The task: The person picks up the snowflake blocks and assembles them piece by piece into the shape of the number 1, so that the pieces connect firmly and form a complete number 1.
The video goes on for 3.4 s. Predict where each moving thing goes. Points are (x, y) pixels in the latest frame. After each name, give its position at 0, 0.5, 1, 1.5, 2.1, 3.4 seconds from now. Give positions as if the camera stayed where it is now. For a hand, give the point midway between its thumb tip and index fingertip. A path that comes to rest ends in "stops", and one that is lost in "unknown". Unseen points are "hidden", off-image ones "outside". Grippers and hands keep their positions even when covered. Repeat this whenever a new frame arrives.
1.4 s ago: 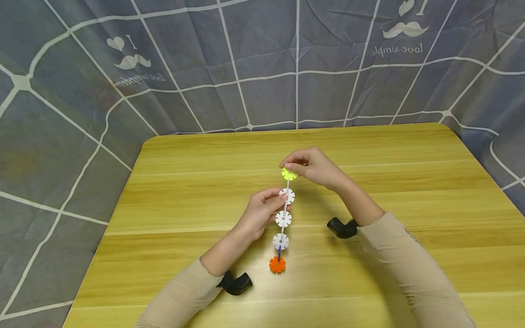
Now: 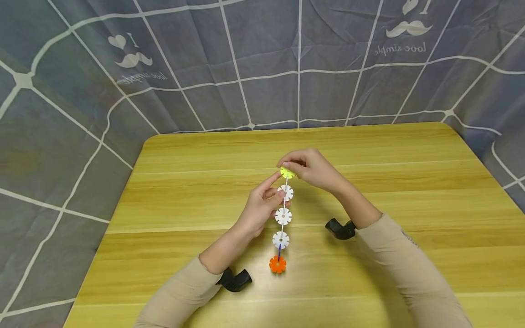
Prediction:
yellow-green snowflake block: (287, 172) (279, 162) (263, 156) (258, 153) (270, 145) (273, 145)
chain of white, blue and orange snowflake blocks: (282, 228) (283, 218) (276, 207) (273, 203) (275, 190) (278, 179)
left hand: (280, 181) (274, 174) (260, 167) (256, 165) (265, 155) (269, 151)
right hand: (278, 166) (287, 158) (279, 207) (275, 215) (276, 200) (278, 187)

